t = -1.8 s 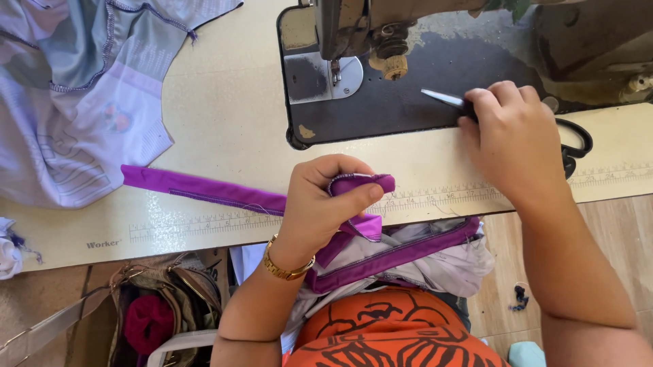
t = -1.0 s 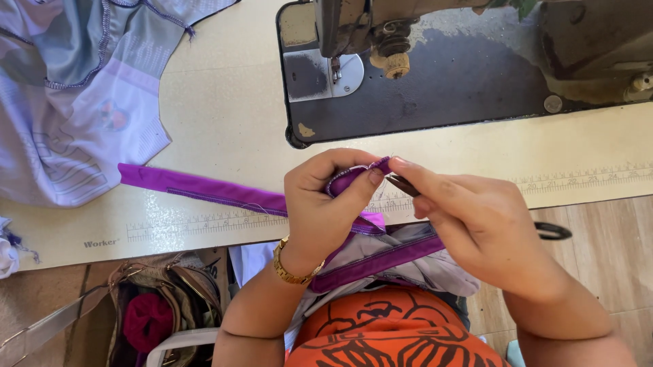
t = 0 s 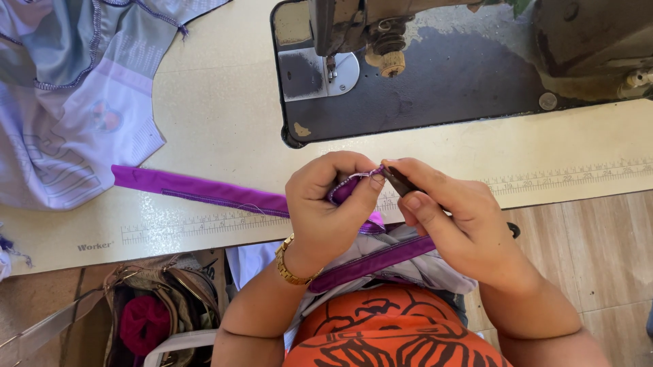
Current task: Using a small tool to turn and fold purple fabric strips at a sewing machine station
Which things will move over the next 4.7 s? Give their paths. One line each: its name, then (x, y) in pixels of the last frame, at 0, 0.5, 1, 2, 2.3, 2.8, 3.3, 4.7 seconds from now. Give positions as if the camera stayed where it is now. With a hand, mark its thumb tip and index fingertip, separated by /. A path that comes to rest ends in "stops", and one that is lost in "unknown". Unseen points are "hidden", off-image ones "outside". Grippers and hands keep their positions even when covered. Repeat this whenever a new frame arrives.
black-handled scissors: (444, 206) (434, 211) (427, 229) (445, 214) (450, 215) (444, 218) (444, 214) (424, 246)
long purple fabric strip: (276, 204) (276, 204) (280, 206) (274, 202) (274, 203) (275, 203) (280, 204) (290, 212)
left hand: (377, 173)/(372, 175) (381, 178)/(375, 185) (383, 185)/(377, 189) (384, 182)/(378, 183) (385, 186)/(380, 189) (385, 186)/(377, 194) (390, 190)/(381, 200) (392, 198)/(383, 199)
right hand: (413, 197)/(390, 164) (413, 202)/(396, 169) (421, 209)/(405, 170) (416, 206)/(395, 171) (418, 207)/(396, 173) (416, 209)/(400, 176) (418, 211)/(407, 176) (420, 218)/(400, 185)

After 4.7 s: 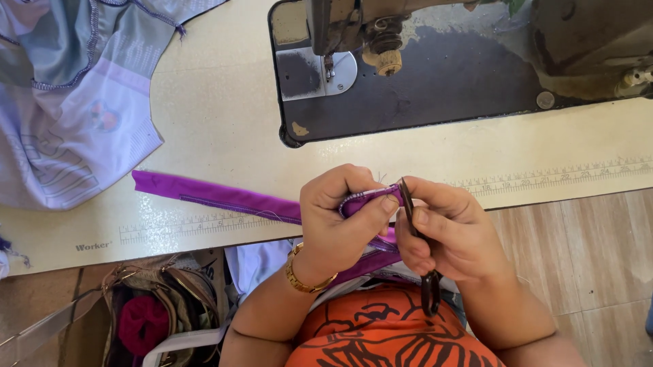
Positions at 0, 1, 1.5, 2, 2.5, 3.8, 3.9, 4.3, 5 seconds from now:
black-handled scissors: (422, 245) (445, 220) (450, 219) (442, 216) (444, 216) (452, 220) (452, 220) (461, 225) (443, 242)
long purple fabric strip: (289, 211) (286, 217) (287, 216) (287, 216) (289, 217) (290, 217) (290, 217) (290, 217) (300, 220)
left hand: (390, 196)/(381, 198) (390, 185)/(382, 194) (389, 188)/(379, 201) (390, 190)/(374, 207) (390, 194)/(379, 209) (395, 200)/(381, 215) (396, 200)/(384, 213) (396, 203)/(388, 215) (405, 207)/(398, 213)
right hand: (418, 217)/(398, 183) (423, 213)/(401, 179) (420, 210)/(402, 176) (416, 210)/(399, 183) (416, 212)/(402, 185) (420, 219)/(408, 192) (422, 219)/(407, 192) (425, 221)/(411, 194) (427, 226)/(416, 200)

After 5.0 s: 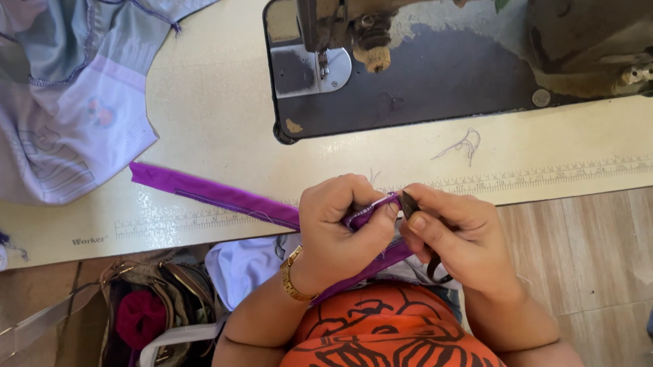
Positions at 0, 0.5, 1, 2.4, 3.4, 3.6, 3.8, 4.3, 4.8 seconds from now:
black-handled scissors: (426, 236) (464, 213) (419, 198) (393, 151) (467, 75) (454, 65) stops
long purple fabric strip: (288, 215) (285, 211) (287, 207) (325, 224) (301, 216) (303, 219) (306, 222) (302, 223) (306, 229)
left hand: (392, 202)/(385, 208) (395, 187)/(386, 199) (388, 174)/(379, 186) (346, 158)/(344, 153) (313, 82)/(322, 77) (321, 88)/(330, 85) (341, 86)/(349, 85) (343, 108)/(358, 100) (352, 116)/(354, 121)
right hand: (416, 221)/(404, 196) (422, 204)/(411, 180) (418, 198)/(409, 166) (379, 172)/(372, 144) (414, 66)/(421, 74) (408, 69)/(412, 65) (377, 81)/(370, 69) (392, 91)/(389, 96) (370, 86)/(366, 91)

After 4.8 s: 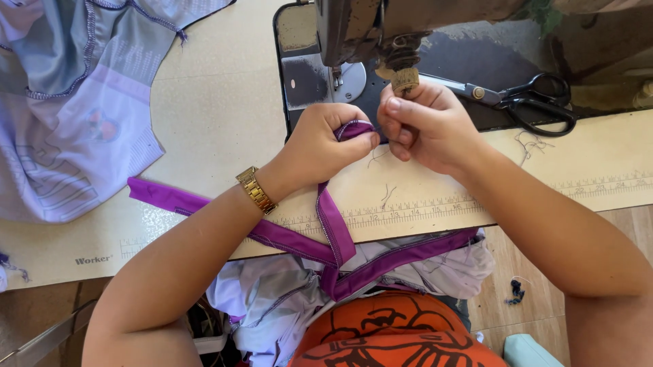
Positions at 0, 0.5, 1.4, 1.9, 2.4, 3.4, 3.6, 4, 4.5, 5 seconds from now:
left hand: (370, 136)/(372, 141) (360, 139)/(364, 148) (363, 138)/(366, 142) (360, 138)/(363, 150) (359, 145)/(362, 162) (350, 121)/(360, 124) (362, 131)/(368, 122) (356, 125)/(360, 124) (352, 128)/(357, 130) (360, 128)/(355, 135)
right hand: (388, 105)/(384, 108) (375, 116)/(373, 122) (402, 109)/(396, 114) (384, 131)/(381, 112) (378, 154)/(377, 157) (387, 119)/(376, 122) (379, 123)/(377, 129) (381, 118)/(381, 108) (419, 86)/(409, 90) (402, 104)/(404, 105)

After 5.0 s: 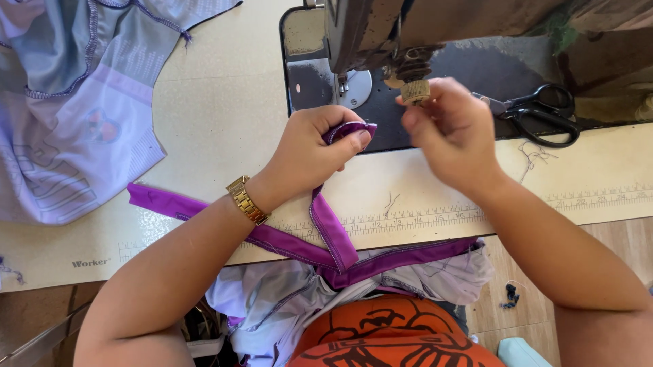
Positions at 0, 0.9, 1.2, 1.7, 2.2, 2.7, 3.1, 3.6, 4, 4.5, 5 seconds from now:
long purple fabric strip: (326, 257) (330, 247) (332, 245) (332, 245) (331, 244) (332, 245) (331, 248) (330, 249) (328, 237) (330, 248) (330, 251)
left hand: (367, 135)/(362, 142) (360, 137)/(367, 129) (361, 138)/(360, 135) (363, 139)/(355, 143) (364, 137)/(359, 143) (362, 139)/(360, 141) (369, 148)/(368, 149) (365, 150)/(365, 149) (364, 135)/(359, 136) (366, 151)/(358, 152) (369, 163)/(373, 159)
right hand: (410, 112)/(412, 114) (398, 115)/(397, 124) (379, 137)/(378, 131) (376, 142)/(379, 143) (418, 129)/(415, 139) (389, 140)/(388, 142) (393, 161)/(394, 166) (404, 169)/(410, 173) (458, 124)/(457, 128) (383, 144)/(383, 146) (390, 156)/(383, 158)

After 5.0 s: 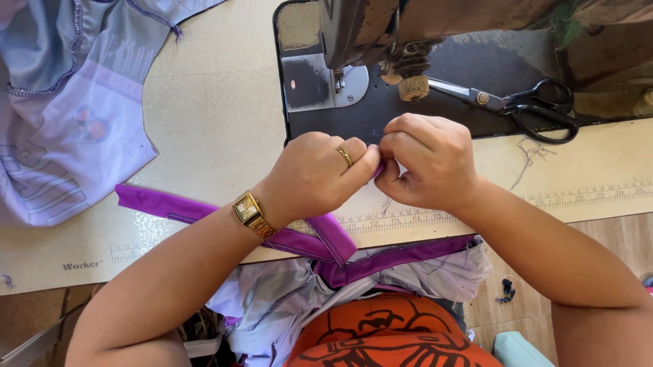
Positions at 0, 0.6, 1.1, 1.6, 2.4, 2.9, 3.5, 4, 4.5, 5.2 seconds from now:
long purple fabric strip: (326, 250) (327, 242) (324, 256) (321, 262) (321, 261) (319, 257) (330, 276) (404, 231) (367, 197) (276, 168)
left hand: (366, 160)/(370, 156) (366, 150)/(366, 147) (372, 155)/(367, 153) (361, 143)/(369, 145) (370, 158)/(374, 156) (374, 162)/(369, 154) (418, 226)/(419, 188) (259, 308)/(270, 292) outside/(20, 255) (344, 202)/(343, 151)
right hand: (387, 152)/(381, 155) (396, 151)/(399, 150) (387, 149)/(392, 139) (381, 139)/(383, 135) (380, 139)/(380, 146) (490, 221)/(499, 181) (448, 210)/(452, 204) unknown

